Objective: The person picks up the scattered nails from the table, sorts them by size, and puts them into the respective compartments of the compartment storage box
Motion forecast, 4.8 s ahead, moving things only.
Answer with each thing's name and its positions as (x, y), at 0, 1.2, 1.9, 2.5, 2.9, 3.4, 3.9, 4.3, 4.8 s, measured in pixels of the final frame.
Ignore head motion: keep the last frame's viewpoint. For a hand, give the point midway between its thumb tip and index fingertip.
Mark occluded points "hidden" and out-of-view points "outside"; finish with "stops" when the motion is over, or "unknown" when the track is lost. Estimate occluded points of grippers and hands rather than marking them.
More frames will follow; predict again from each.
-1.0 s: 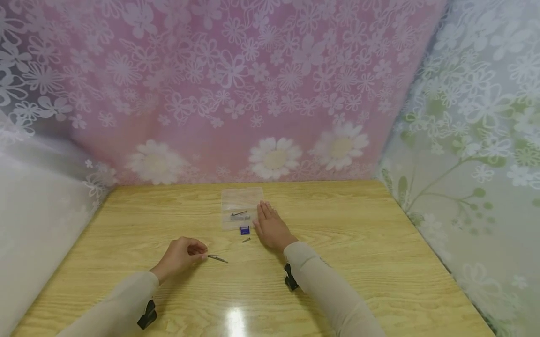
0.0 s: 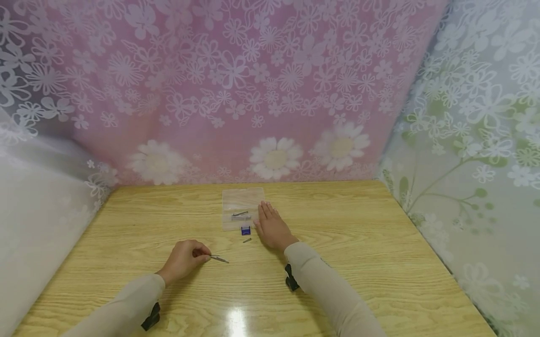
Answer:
long black nail: (219, 258) (205, 232) (181, 215) (186, 215) (188, 217) (192, 216) (223, 207) (238, 212) (240, 212)
left hand: (217, 255) (214, 253) (190, 218) (186, 220) (186, 223) (192, 219) (221, 208) (238, 209) (241, 210)

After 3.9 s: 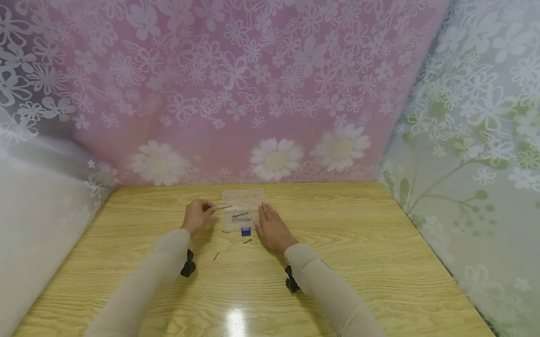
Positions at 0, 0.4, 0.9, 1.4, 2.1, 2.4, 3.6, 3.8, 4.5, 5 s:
long black nail: (224, 208) (238, 212) stops
small thin nail: (226, 232) (226, 232) (226, 232) (226, 232) (226, 232) (233, 246) (241, 243) (240, 244) hidden hidden
left hand: (222, 208) (238, 209) (242, 211) (241, 211) (231, 237) (236, 247) (242, 245) (242, 245) (234, 223) (235, 220)

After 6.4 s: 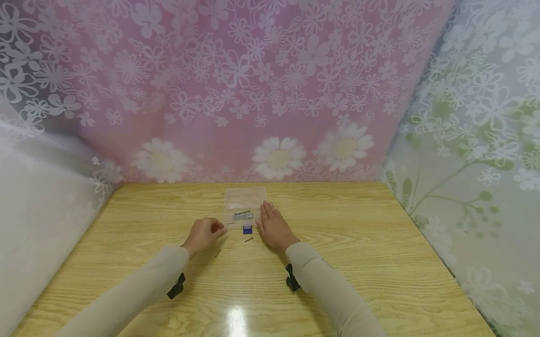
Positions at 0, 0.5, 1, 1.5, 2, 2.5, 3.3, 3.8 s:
left hand: (232, 229) (225, 252) (224, 258) (223, 257) (224, 256) (222, 245) (233, 218) (237, 216)

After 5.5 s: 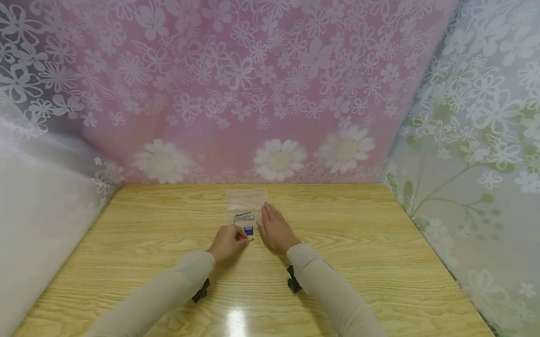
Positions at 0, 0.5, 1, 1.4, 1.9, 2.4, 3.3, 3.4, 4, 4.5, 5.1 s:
left hand: (254, 240) (254, 243) (253, 242) (249, 236) (242, 220) (241, 218) (243, 224) (246, 227) (255, 244) stops

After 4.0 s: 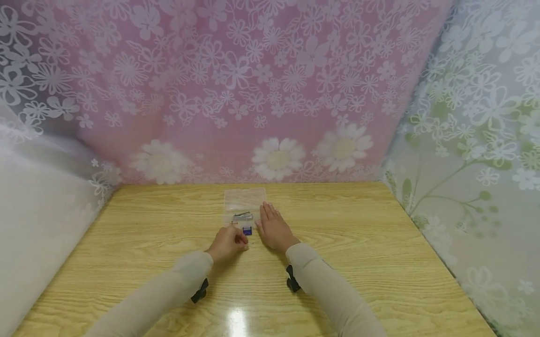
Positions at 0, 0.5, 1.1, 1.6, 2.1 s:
left hand: (253, 244) (254, 245) (251, 242) (241, 223) (240, 219)

